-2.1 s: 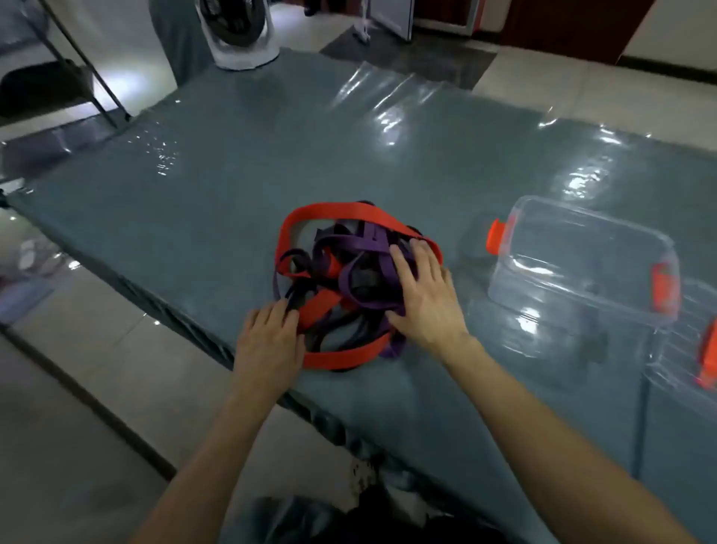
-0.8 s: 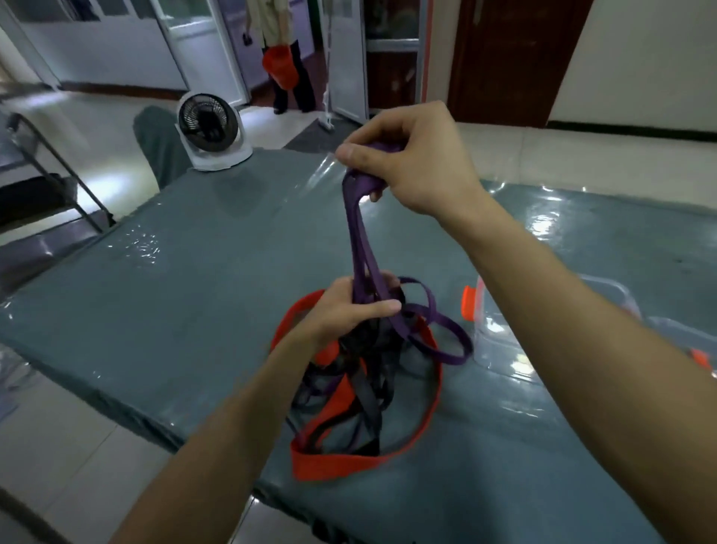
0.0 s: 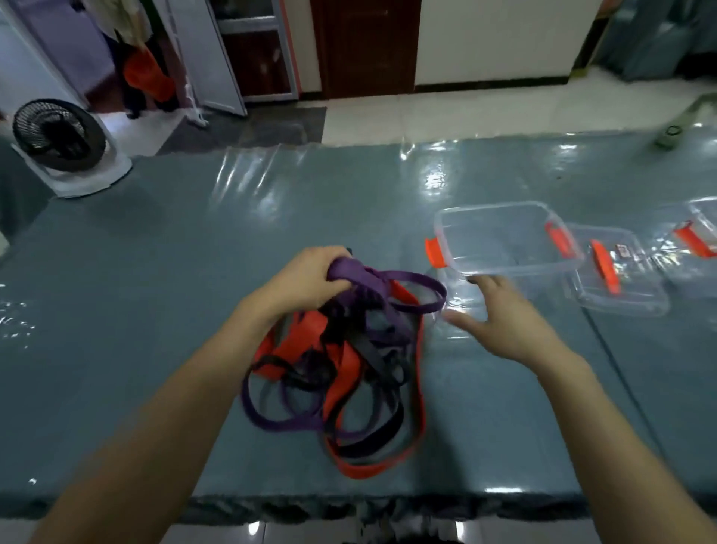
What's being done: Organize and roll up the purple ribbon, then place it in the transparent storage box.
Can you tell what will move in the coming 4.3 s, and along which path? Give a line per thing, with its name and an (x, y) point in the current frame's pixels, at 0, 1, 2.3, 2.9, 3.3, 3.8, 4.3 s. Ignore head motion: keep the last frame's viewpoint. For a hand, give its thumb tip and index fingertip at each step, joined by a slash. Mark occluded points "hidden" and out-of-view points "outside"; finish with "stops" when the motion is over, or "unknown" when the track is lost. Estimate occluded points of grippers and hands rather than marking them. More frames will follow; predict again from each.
purple ribbon loop: (364, 289) (542, 266) (490, 259) (495, 359) (493, 369) (504, 348) (504, 356)
purple ribbon loop: (325, 387) (395, 292) stops
wide black ribbon loop: (353, 359) (404, 356) (404, 356) (404, 356) (404, 356) (371, 319) (329, 305)
thin black ribbon loop: (325, 376) (397, 375) (397, 375) (397, 375) (397, 375) (332, 358) (322, 353)
red ribbon loop: (342, 376) (398, 371) (398, 371) (398, 371) (398, 371) (364, 371) (353, 369)
left hand: (345, 286)/(350, 275) (478, 352)/(478, 328) (433, 233)/(437, 222) (444, 321)/(444, 279) (366, 345)/(390, 334) (332, 301)/(351, 275) (282, 289)/(263, 288)
right hand: (445, 315)/(471, 283) (591, 279)/(578, 253) (491, 298)/(492, 291) (457, 334)/(471, 330) (477, 363)/(503, 379) (492, 311)/(512, 327) (520, 311)/(523, 324)

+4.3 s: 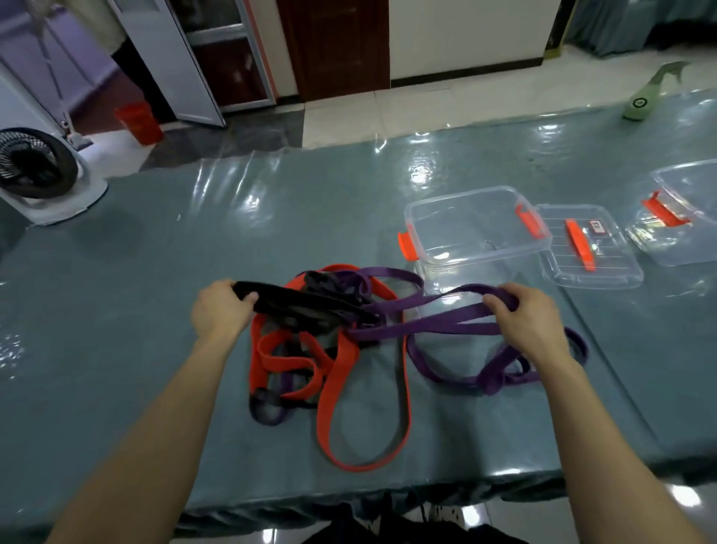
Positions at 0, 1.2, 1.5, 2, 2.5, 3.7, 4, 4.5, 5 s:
purple ribbon loop: (476, 342) (566, 325) (620, 315) (608, 283) (594, 261) (588, 269) (601, 281) (559, 303) (588, 298)
wide black ribbon loop: (300, 308) (313, 322) stops
left hand: (257, 297)/(239, 298) (466, 330)/(427, 296) (646, 290)/(615, 222) (550, 217)/(529, 224) (556, 320)/(513, 306) (604, 248)/(577, 218) (640, 211)/(590, 206) (529, 321)/(504, 304) (484, 338)/(473, 332)
right hand: (489, 296)/(493, 309) (616, 277)/(626, 275) (669, 266)/(643, 228) (622, 228)/(629, 212) (627, 198)/(599, 154) (663, 288)/(656, 301) (656, 292)/(644, 314) (616, 325)/(634, 341) (570, 331)/(586, 338)

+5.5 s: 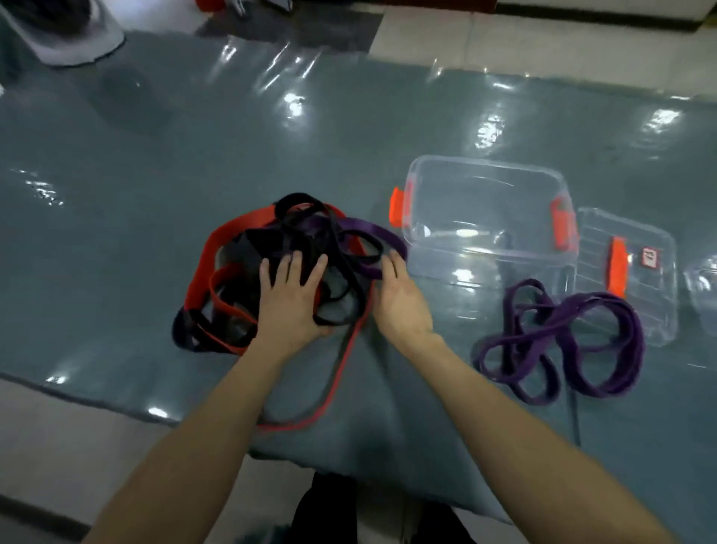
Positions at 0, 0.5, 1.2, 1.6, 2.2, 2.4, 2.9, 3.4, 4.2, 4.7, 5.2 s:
purple ribbon loop: (358, 245) (299, 228) (351, 75) (303, 143) (242, 42) (269, 96) (337, 83) (505, 27) outside outside (603, 321)
wide black ribbon loop: (274, 258) (209, 233) (243, 262) stops
red ribbon loop: (263, 314) (247, 317) (261, 305) stops
left hand: (335, 325)/(317, 257) (183, 261)/(156, 260) (324, 186)/(306, 192) (297, 166)/(309, 129) (225, 48)/outside (240, 50)/outside (291, 51)/(295, 73) outside outside outside (533, 307)/(532, 323)
right hand: (386, 290)/(387, 257) (336, 220)/(349, 215) outside (301, 167)/(319, 112) (249, 54)/(297, 60) (260, 44)/(289, 73) outside/(371, 9) outside outside outside/(710, 330) (633, 290)/(639, 302)

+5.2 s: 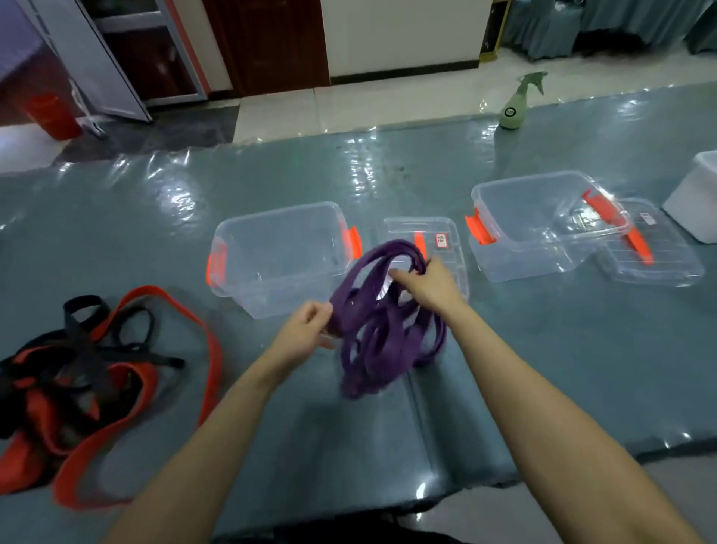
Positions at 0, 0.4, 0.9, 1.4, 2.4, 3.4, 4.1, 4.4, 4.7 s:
purple ribbon loop: (381, 303) (382, 329) (387, 332) (379, 325) stops
wide black ribbon loop: (73, 370) (73, 370) (73, 370) (73, 370) (9, 351) outside outside outside outside
left hand: (329, 312)/(333, 325) (328, 343)/(323, 356) (342, 362)/(332, 325) (198, 383)/(196, 365) (5, 404)/(5, 404) outside outside outside outside
right hand: (392, 272)/(405, 279) (382, 316)/(407, 285) (364, 335)/(376, 314) (271, 361)/(280, 358) (43, 295)/(65, 282) outside/(30, 238) outside outside/(1, 231) outside

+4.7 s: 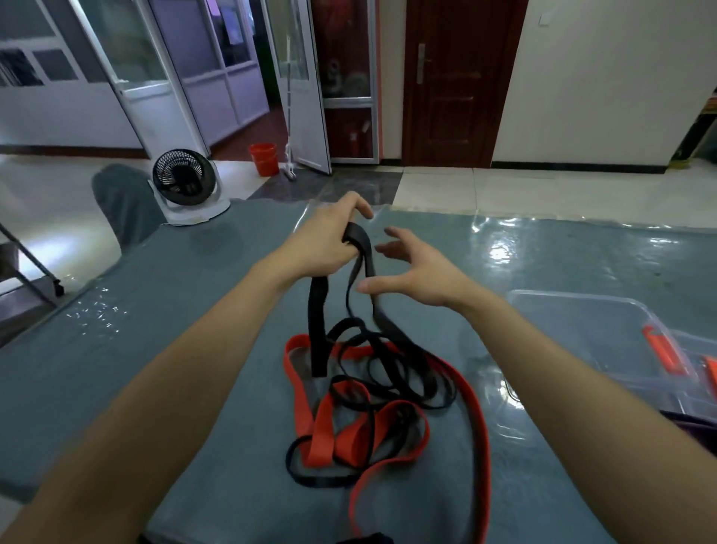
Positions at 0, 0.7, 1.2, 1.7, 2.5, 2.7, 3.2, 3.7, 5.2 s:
wide black ribbon loop: (353, 286) (438, 183) outside outside outside outside outside outside outside
left hand: (354, 248)/(371, 222) (419, 177)/(413, 167) outside outside outside outside outside outside outside
right hand: (356, 289)/(381, 235) (478, 179)/(498, 168) outside outside outside outside outside outside outside

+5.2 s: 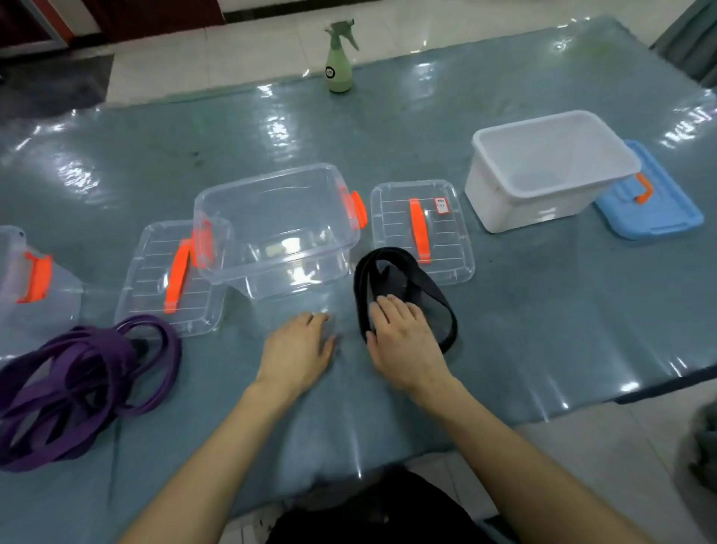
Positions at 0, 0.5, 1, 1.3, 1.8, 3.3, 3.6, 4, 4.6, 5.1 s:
left hand: (335, 334)/(327, 317) (33, 445)/(30, 425) outside outside outside outside outside outside outside outside
right hand: (375, 335)/(378, 310) (115, 419)/(121, 392) outside outside outside outside outside outside outside outside

